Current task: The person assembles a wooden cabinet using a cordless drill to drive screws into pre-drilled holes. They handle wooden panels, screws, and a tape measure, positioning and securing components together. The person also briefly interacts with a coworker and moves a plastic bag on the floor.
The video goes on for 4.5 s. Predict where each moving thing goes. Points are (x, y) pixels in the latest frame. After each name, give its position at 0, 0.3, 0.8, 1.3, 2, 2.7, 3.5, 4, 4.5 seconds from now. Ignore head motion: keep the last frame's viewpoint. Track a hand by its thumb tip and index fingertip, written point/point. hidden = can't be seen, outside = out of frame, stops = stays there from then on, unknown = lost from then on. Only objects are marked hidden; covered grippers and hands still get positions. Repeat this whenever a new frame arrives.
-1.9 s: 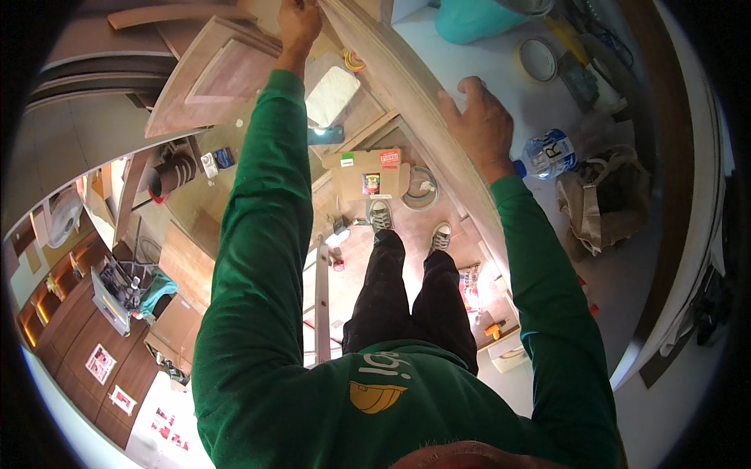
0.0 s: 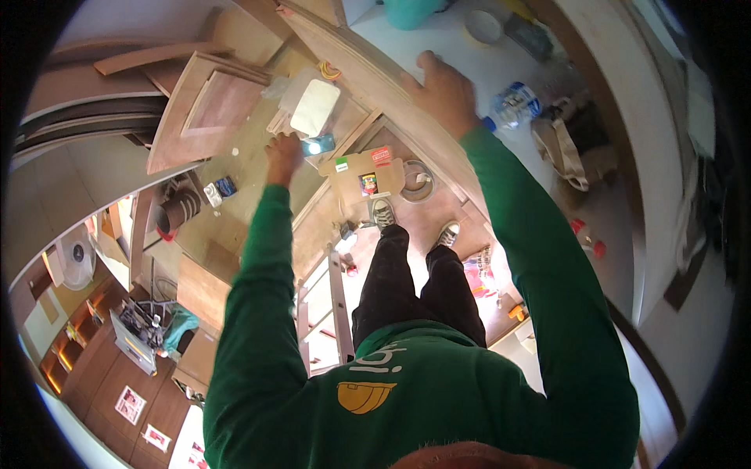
thin white string: hidden hidden (542, 324) (555, 355) (556, 385) (574, 386) stops
left hand: (293, 148)/(290, 142) (411, 193)/(397, 158) (548, 317)/(547, 317) (566, 344)/(560, 345) (564, 384)/(561, 377) (575, 380)/(572, 376) (578, 376)/(577, 373) (571, 380)/(569, 377) (572, 381)/(570, 378)
right hand: (400, 75)/(415, 62) (446, 168)/(449, 158) (547, 329)/(545, 323) (553, 366)/(562, 357) (557, 391)/(557, 383) (575, 396)/(573, 394) (574, 385)/(573, 383) (566, 387)/(566, 385) (572, 389)/(571, 388)

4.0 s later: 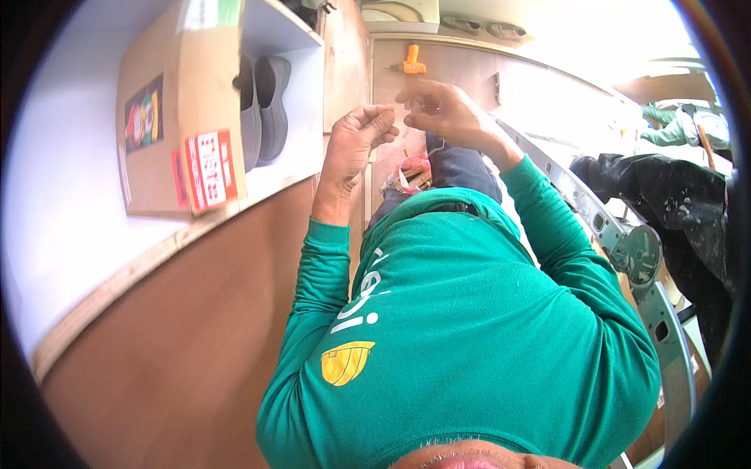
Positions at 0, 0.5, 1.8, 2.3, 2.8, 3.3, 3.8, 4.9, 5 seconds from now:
thin white string: (399, 109) (396, 73) (408, 64) (416, 36) (394, 4) outside outside outside outside
left hand: (389, 116)/(391, 112) (393, 78)/(395, 78) (404, 69)/(413, 72) (403, 38)/(406, 42) (386, 0)/(384, 7) outside outside outside outside
right hand: (409, 114)/(408, 108) (404, 64)/(404, 64) (417, 57)/(417, 60) (419, 47)/(424, 54) (400, 4)/(399, 15) outside outside outside outside

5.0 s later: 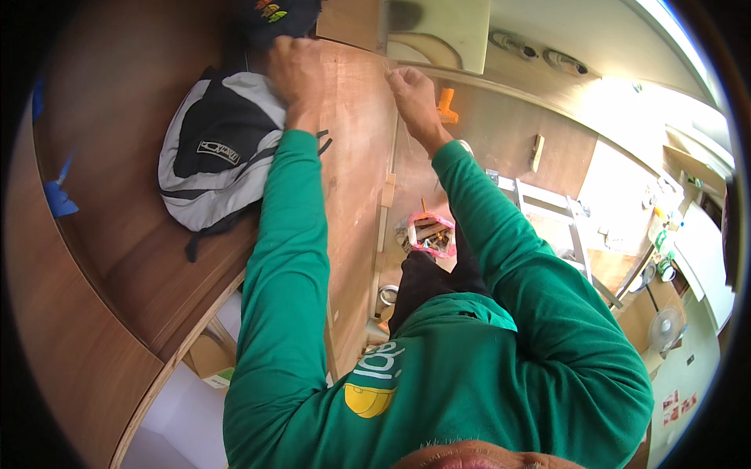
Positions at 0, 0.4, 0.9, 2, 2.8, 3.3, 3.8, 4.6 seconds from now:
thin white string: (366, 62) (362, 52) (349, 54) (324, 46) (327, 46) (341, 71) (337, 113) (325, 170)
left hand: (317, 47)/(313, 46) (328, 50)/(323, 46) (348, 96)/(346, 82) (322, 60)/(321, 43) (320, 64)/(321, 45) (321, 67)/(321, 45) (318, 70)/(318, 51) (317, 95)/(315, 91)
right hand: (389, 71)/(391, 80) (385, 66)/(386, 76) (355, 52)/(358, 56) (324, 46)/(333, 55) (326, 47)/(338, 53) (345, 76)/(348, 79) (354, 120)/(353, 119) (339, 184)/(340, 180)

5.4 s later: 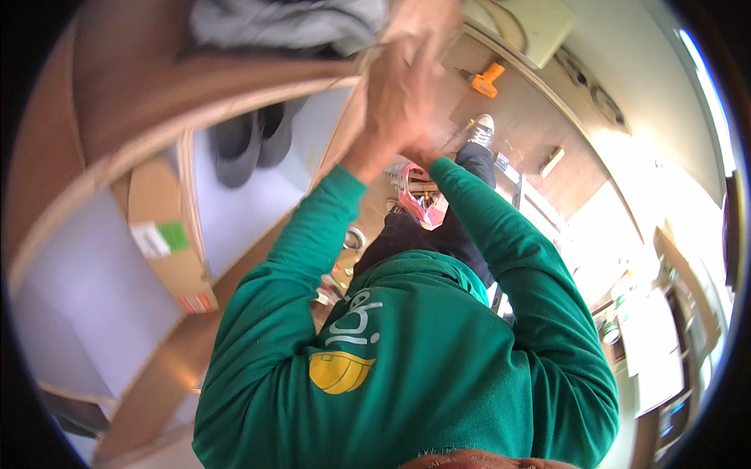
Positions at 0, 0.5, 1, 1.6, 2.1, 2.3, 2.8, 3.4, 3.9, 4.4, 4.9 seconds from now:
thin white string: hidden hidden (341, 245) (324, 271) (312, 312) (304, 321) (304, 310) (304, 299) (309, 307) (303, 317) (309, 310)
left hand: (431, 72)/(429, 39) (363, 257)/(352, 247) (388, 293)/(389, 290) (380, 312)/(385, 308) (369, 319)/(368, 319) (333, 308)/(327, 310) (326, 322)/(328, 320) (334, 330)/(333, 327) (335, 326)/(335, 324) (331, 343)/(329, 343) (410, 338)/(415, 336)
right hand: (377, 127)/(373, 124) (357, 185)/(358, 186) (331, 242)/(335, 242) (311, 269)/(314, 268) (306, 310)/(310, 310) (298, 319)/(302, 320) (294, 308)/(299, 307) (295, 298)/(298, 296) (297, 304)/(302, 303) (294, 317)/(300, 316) (300, 310)/(305, 308)

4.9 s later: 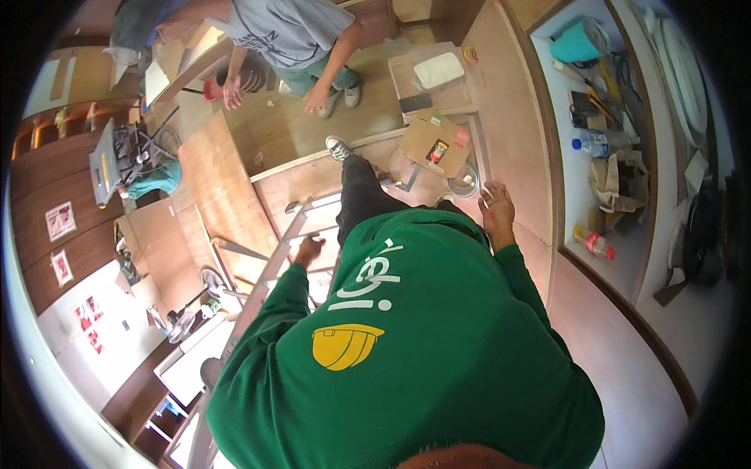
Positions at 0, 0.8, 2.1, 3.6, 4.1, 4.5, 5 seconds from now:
thin white string: (487, 199) (484, 181) (437, 156) (391, 172) (379, 169) (370, 164) (381, 181)
left hand: (324, 240)/(318, 235) (245, 213)/(246, 213) (374, 67)/(378, 65) (431, 111)/(436, 107) (421, 113)/(422, 110) (406, 102)/(406, 99) (429, 105)/(423, 107)
right hand: (500, 186)/(491, 183) (500, 171)/(491, 169) (443, 156)/(436, 155) (397, 176)/(393, 171) (385, 174)/(381, 168) (376, 164)/(369, 163) (391, 190)/(386, 182)

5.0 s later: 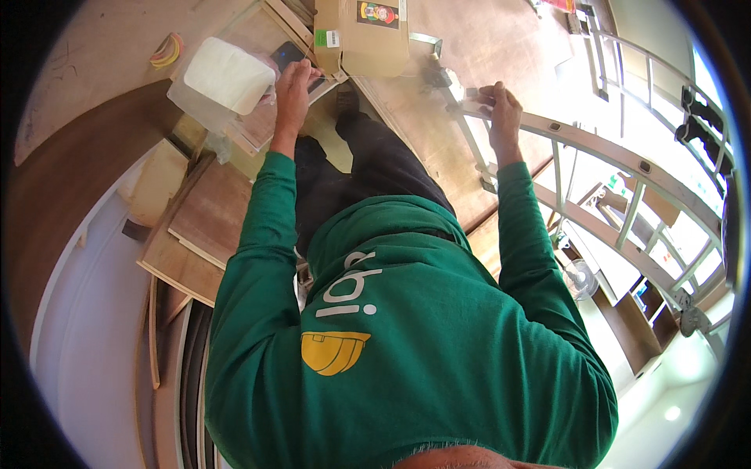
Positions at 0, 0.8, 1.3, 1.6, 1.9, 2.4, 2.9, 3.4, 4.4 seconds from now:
thin white string: (487, 100) (596, 85) hidden hidden hidden hidden hidden hidden hidden
left hand: (305, 63)/(312, 70) (350, 65)/(347, 63) unknown
right hand: (501, 83)/(484, 92) (626, 76)/(610, 75) unknown

